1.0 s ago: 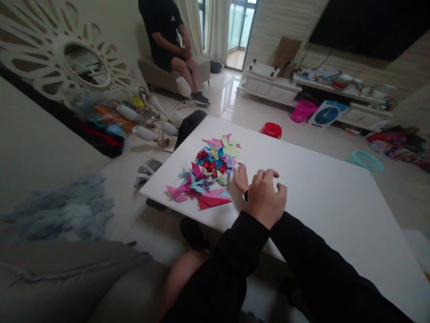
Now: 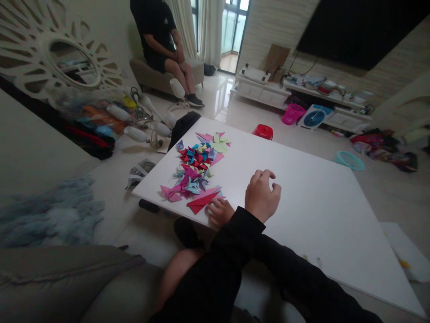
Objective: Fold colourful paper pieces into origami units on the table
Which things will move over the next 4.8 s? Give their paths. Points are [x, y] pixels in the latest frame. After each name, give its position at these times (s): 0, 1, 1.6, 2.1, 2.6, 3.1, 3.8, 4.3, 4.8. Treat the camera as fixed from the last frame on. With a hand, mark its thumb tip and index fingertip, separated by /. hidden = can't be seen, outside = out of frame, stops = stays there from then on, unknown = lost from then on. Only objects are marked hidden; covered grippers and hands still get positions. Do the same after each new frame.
red paper plane: [202, 203] [205, 192] [205, 192] [216, 188] [225, 185] [290, 199] [304, 206] [311, 203] [312, 203]
left hand: [274, 185]/[278, 181] [270, 187]/[270, 182] [238, 192]/[226, 185] unknown
right hand: [212, 213]/[207, 207] [250, 224]/[246, 221] [281, 239]/[277, 237] [286, 236]/[282, 235] [287, 235]/[283, 234] [300, 212]/[292, 207] [314, 211]/[314, 208] [319, 210]/[321, 207] [321, 211]/[322, 210]

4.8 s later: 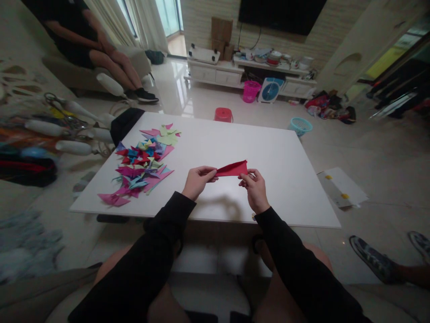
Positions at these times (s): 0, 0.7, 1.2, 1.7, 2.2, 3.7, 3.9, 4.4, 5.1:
red paper plane: [234, 170] [221, 157] [219, 156] [221, 159] [230, 170] [213, 142] stops
pink paper plane: [159, 179] [159, 179] [159, 179] [159, 179] [159, 179] [159, 179] [159, 179] [157, 181] [220, 163]
left hand: [220, 170]/[216, 171] [208, 161]/[205, 163] [206, 160]/[202, 162] [208, 161]/[205, 163] [218, 176]/[215, 173] [210, 170]/[212, 166] [209, 169]/[210, 164] [208, 167]/[210, 163] [205, 173]/[207, 175]
right hand: [241, 174]/[246, 173] [214, 197]/[213, 191] [211, 218]/[214, 225] [218, 230]/[210, 223] [237, 169]/[237, 171] [208, 149]/[207, 147] [204, 150]/[203, 148] [170, 177]/[168, 179] [221, 182]/[225, 178]

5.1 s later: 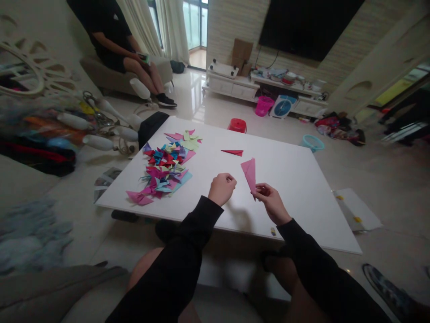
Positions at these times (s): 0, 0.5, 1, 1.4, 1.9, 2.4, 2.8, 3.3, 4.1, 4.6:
pink paper plane: [250, 174] [260, 176] [258, 177] [258, 176] [258, 175] [260, 175] [266, 180] [273, 185] [256, 165] [233, 153]
left hand: [235, 182]/[237, 185] [268, 190]/[265, 187] [265, 188]/[260, 185] [264, 187]/[260, 186] [262, 188]/[259, 186] [264, 192]/[258, 188] [259, 200]/[260, 191] [254, 197]/[256, 190] [238, 184]/[239, 178] [239, 183]/[242, 179]
right hand: [250, 193]/[252, 189] [264, 191]/[261, 189] [259, 193]/[258, 191] [261, 192]/[260, 191] [264, 191]/[264, 191] [263, 192]/[263, 193] [268, 188]/[268, 187] [275, 187]/[279, 188] [257, 168]/[266, 171] [240, 152]/[243, 149]

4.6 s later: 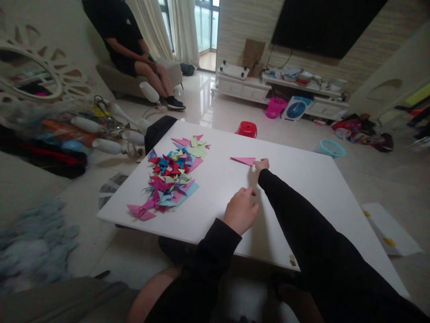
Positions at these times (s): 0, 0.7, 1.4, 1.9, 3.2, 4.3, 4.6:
pink paper plane: [185, 188] [185, 188] [182, 191] [212, 204] [310, 239] [305, 234] [309, 239]
left hand: [255, 203]/[257, 198] [256, 203]/[259, 200] [252, 194]/[254, 192] [246, 201]/[251, 197] [286, 222]/[286, 214] [281, 215]/[271, 205] [284, 217]/[273, 206]
right hand: [253, 160]/[256, 157] [236, 167]/[235, 161] [194, 192]/[195, 191] [244, 208]/[246, 210] [284, 216]/[282, 209] [284, 218]/[285, 208] [283, 220]/[282, 210]

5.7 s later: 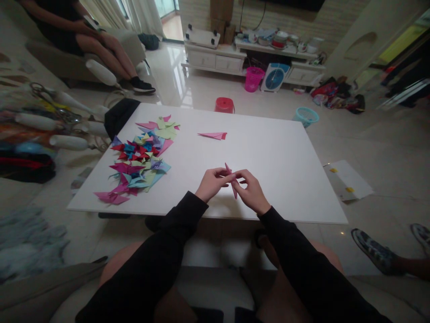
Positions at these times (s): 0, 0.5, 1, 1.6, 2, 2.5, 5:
pink paper plane: [232, 181] [231, 181] [228, 180] [230, 182] [232, 179] [228, 181] [214, 137]
left hand: [237, 176]/[234, 174] [230, 171]/[226, 167] [229, 168]/[224, 166] [227, 170]/[221, 166] [224, 168]/[220, 163] [227, 169]/[221, 166] [183, 146]/[178, 140]
right hand: [232, 180]/[232, 180] [229, 187]/[233, 179] [228, 187]/[231, 183] [238, 175]/[240, 180] [241, 172]/[243, 179] [238, 175]/[240, 179] [236, 177]/[237, 178]

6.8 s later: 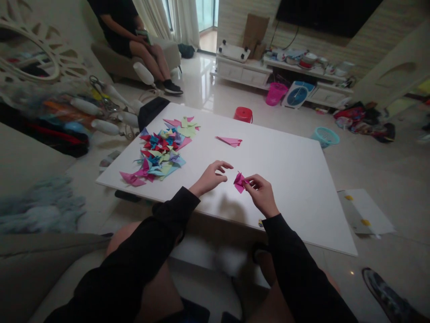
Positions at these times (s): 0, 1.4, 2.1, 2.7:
magenta paper crane: [240, 183] [209, 184] stops
purple paper crane: [175, 160] [175, 160] [180, 159] [248, 175]
left hand: [227, 179]/[233, 170] [205, 184]/[207, 179] [194, 171]/[191, 162] [235, 198]/[247, 186]
right hand: [243, 181]/[243, 183] [244, 193]/[242, 188] [244, 192]/[242, 188] [254, 175]/[256, 172]

